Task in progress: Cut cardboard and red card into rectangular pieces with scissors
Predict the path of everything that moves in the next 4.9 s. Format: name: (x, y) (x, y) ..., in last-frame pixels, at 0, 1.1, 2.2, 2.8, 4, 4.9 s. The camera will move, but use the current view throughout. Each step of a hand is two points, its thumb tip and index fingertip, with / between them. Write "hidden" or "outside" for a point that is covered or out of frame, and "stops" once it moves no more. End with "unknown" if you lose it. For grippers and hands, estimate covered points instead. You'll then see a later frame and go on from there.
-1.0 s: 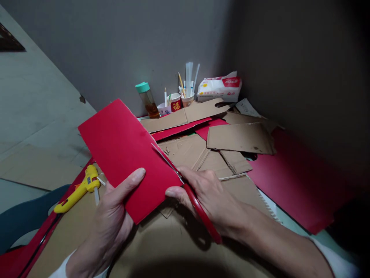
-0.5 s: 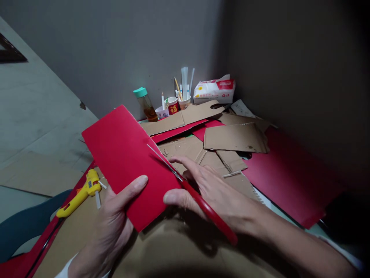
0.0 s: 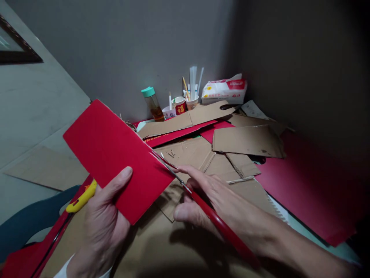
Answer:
red rectangular card piece: (117, 158) (130, 162) (137, 164) (142, 168) (144, 168) (147, 189)
red-handled scissors: (198, 201) (197, 198) (196, 194) (198, 195) (191, 189) (194, 197)
left hand: (133, 169)/(125, 154) (144, 172)/(137, 155) (156, 176)/(143, 156) (160, 179)/(146, 158) (160, 177)/(144, 158) (149, 176)/(145, 159)
right hand: (169, 212)/(167, 178) (174, 191)/(190, 208) (172, 188)/(169, 172) (169, 191)/(172, 161) (169, 179)/(172, 187) (166, 192)/(169, 190)

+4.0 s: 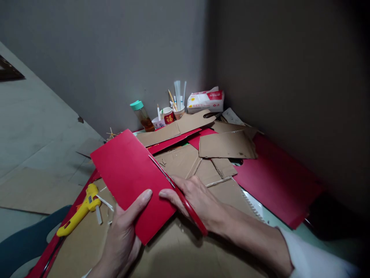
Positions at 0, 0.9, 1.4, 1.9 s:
red rectangular card piece: (135, 181) (139, 201) (141, 201) (142, 203)
red-handled scissors: (180, 195) (182, 203) (181, 202) (180, 199)
left hand: (151, 188)/(136, 171) (141, 188)/(136, 172) (145, 189)/(137, 170) (147, 188)/(133, 170)
right hand: (159, 189)/(164, 196) (155, 202)/(160, 199) (155, 199)/(164, 202) (158, 195)/(162, 200)

